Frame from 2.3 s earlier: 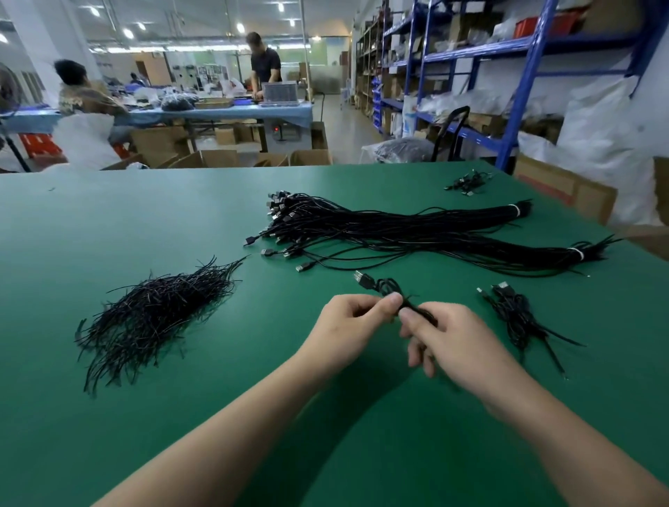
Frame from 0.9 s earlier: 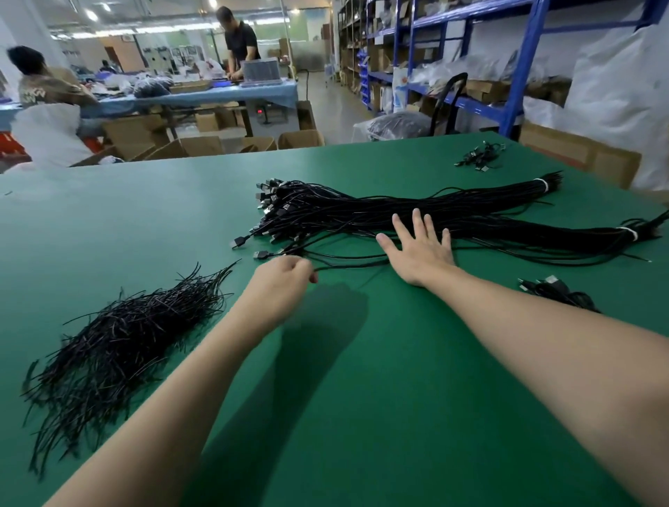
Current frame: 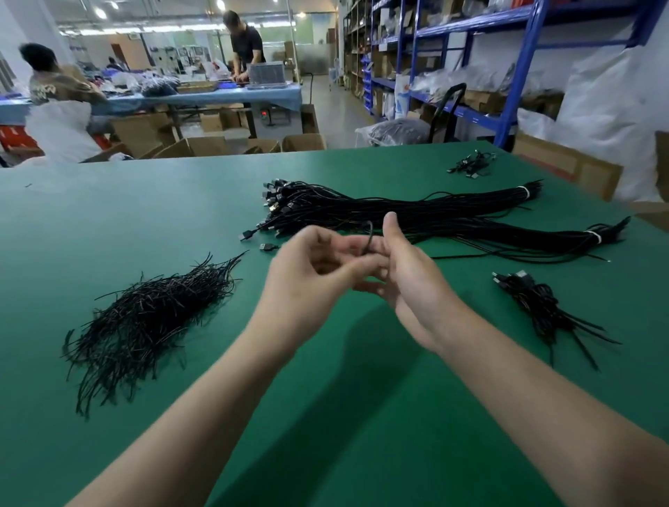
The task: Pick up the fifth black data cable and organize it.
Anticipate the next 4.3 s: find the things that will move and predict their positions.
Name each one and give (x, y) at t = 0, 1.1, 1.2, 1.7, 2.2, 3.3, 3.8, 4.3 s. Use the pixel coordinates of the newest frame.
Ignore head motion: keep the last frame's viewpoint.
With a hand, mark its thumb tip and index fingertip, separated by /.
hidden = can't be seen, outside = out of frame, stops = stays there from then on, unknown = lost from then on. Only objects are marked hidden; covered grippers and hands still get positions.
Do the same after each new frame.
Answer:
black USB data cable: (370, 236) (405, 256) (403, 269) (424, 340) (414, 349) (450, 377) (412, 347) (397, 400)
left hand: (374, 263)/(350, 254) (365, 278)/(375, 270) (364, 295)/(379, 278) (389, 341)/(387, 347) (373, 291)/(369, 302) (393, 324)/(411, 337) (389, 335)/(376, 331) (389, 370)/(391, 355)
right hand: (385, 218)/(340, 251) (419, 212)/(433, 250) (418, 204)/(422, 230) (390, 269)/(377, 301) (394, 314)/(405, 361) (411, 290)/(400, 325) (390, 307)/(383, 339) (380, 380)/(392, 424)

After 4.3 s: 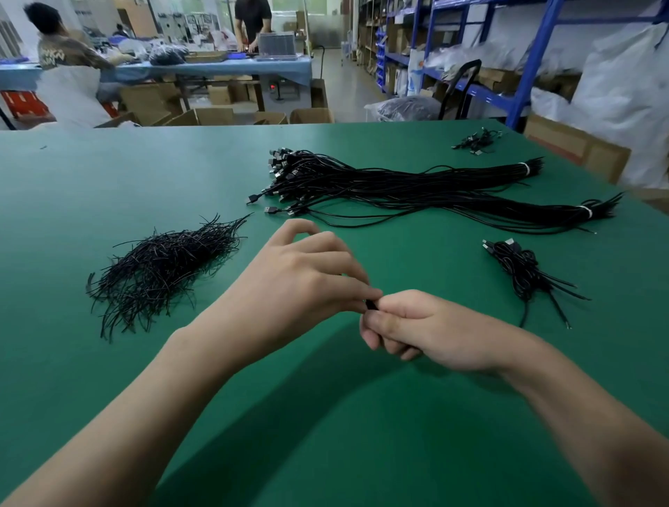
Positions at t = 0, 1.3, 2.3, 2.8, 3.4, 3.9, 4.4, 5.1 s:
black USB data cable: (372, 305) (359, 279) (398, 298) (414, 297) (371, 296) (362, 298) (359, 294) (378, 284)
left hand: (372, 298)/(376, 291) (326, 274)/(325, 279) (374, 301)/(367, 304) (395, 320)/(384, 319) (379, 298)/(390, 292) (362, 286)/(368, 301) (368, 291)/(377, 295) (307, 270)/(315, 261)
right hand: (365, 313)/(373, 346) (391, 271)/(388, 301) (410, 268)/(375, 284) (409, 276)/(383, 298) (376, 305)/(366, 310) (355, 311)/(338, 315) (362, 302)/(371, 331) (378, 296)/(388, 322)

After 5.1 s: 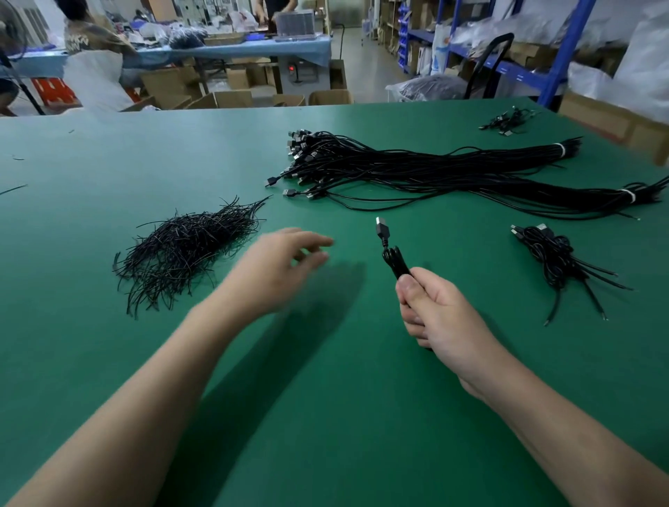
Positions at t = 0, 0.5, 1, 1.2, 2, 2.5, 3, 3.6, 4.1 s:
black twist tie: hidden hidden (260, 244) (352, 244) (395, 274) (408, 288) (410, 288) (413, 284) (411, 283)
left hand: (326, 253)/(334, 243) (194, 270)/(217, 270) (252, 247)/(259, 243) (346, 252)/(353, 249) (400, 285)/(392, 268) (394, 283)/(394, 273) (393, 279)/(379, 257) (395, 282)/(391, 265) (394, 283)/(398, 260)
right hand: (400, 279)/(409, 306) (403, 281)/(408, 308) (405, 279)/(409, 309) (408, 271)/(402, 299) (401, 277)/(388, 300) (404, 277)/(392, 298) (399, 281)/(394, 304) (404, 280)/(387, 295) (400, 281)/(385, 307)

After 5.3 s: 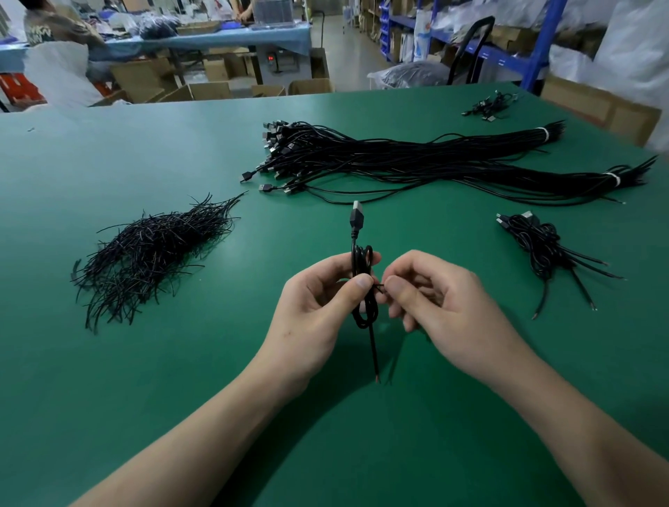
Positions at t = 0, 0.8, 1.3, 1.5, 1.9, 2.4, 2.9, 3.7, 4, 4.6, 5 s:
black twist tie: (379, 285) (383, 289) (376, 280) (377, 282) (381, 285) (376, 286) (380, 288) (378, 281) (375, 280) (380, 275) (388, 274)
left hand: (367, 278)/(381, 259) (372, 285)/(385, 262) (356, 277)/(369, 257) (356, 275)/(370, 256) (360, 276)/(375, 257) (359, 277)/(372, 259) (366, 284)/(377, 266) (369, 282)/(374, 257) (366, 277)/(367, 257) (366, 275)/(367, 259) (371, 276)/(377, 257)
right hand: (385, 280)/(385, 292) (390, 283)/(395, 298) (383, 283)/(385, 294) (386, 290)/(380, 296) (393, 292)/(380, 291) (381, 292)/(378, 294) (384, 294)/(387, 303) (387, 282)/(382, 286) (377, 284)/(383, 290) (388, 275)/(388, 285) (396, 273)/(392, 280)

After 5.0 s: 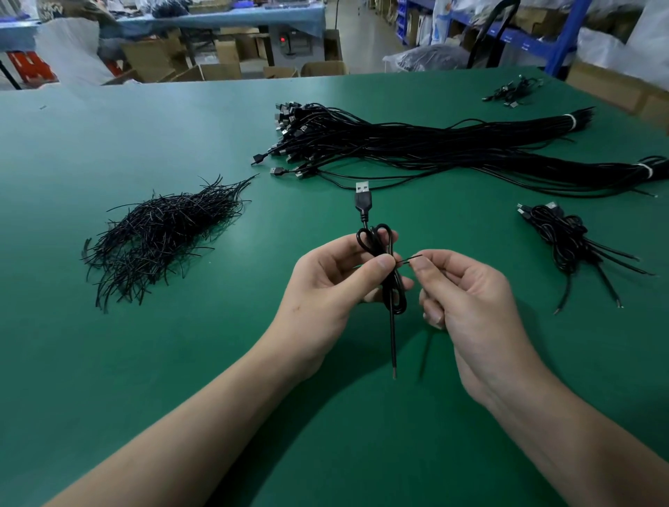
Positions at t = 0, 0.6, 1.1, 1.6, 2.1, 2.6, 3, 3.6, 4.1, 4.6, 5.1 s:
black USB data cable: (388, 271) (386, 270) (387, 285) (391, 291) (395, 298) (432, 290) (405, 279) (403, 275) (410, 276) (393, 280) (407, 271)
black twist tie: (405, 260) (404, 261) (399, 274) (396, 284) (399, 290) (404, 281) (409, 274) stops
left hand: (388, 262)/(395, 242) (387, 261)/(395, 241) (390, 275)/(394, 266) (394, 282)/(397, 270) (395, 287)/(401, 277) (392, 269)/(424, 257) (418, 280)/(394, 304) (394, 252)/(404, 302) (402, 266)/(389, 263) (400, 254)/(409, 309) (414, 279)/(389, 285)
right hand: (413, 260)/(409, 267) (416, 259)/(415, 269) (406, 269)/(411, 277) (394, 285)/(413, 301) (399, 284)/(413, 306) (405, 267)/(424, 294) (414, 253)/(435, 296) (416, 252)/(432, 294) (412, 256)/(404, 279) (410, 258)/(429, 294) (411, 254)/(415, 293)

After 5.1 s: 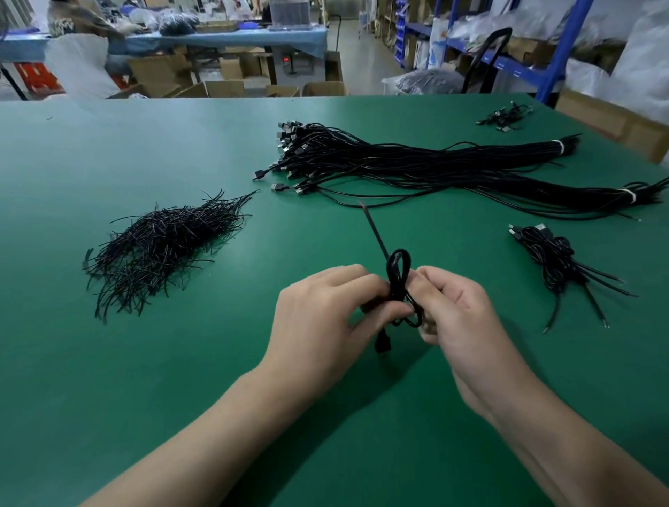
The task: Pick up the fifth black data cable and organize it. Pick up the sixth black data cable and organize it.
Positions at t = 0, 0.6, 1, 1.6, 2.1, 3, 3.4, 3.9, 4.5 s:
black USB data cable: (400, 289) (387, 292) (405, 293) (410, 293) (392, 283) (556, 246) (553, 251) stops
left hand: (407, 297)/(383, 302) (392, 266)/(409, 329) (410, 290)/(397, 314) (390, 276)/(383, 279) (389, 281)/(381, 281) (379, 282)/(388, 302) (366, 257)/(373, 275) (308, 187)/(299, 170) (305, 180)/(308, 186)
right hand: (405, 273)/(408, 311) (405, 274)/(425, 311) (411, 267)/(432, 310) (396, 288)/(414, 313) (411, 257)/(406, 303) (566, 225)/(592, 260) (554, 226)/(587, 248) (419, 210)/(440, 220) (339, 211)/(354, 177)

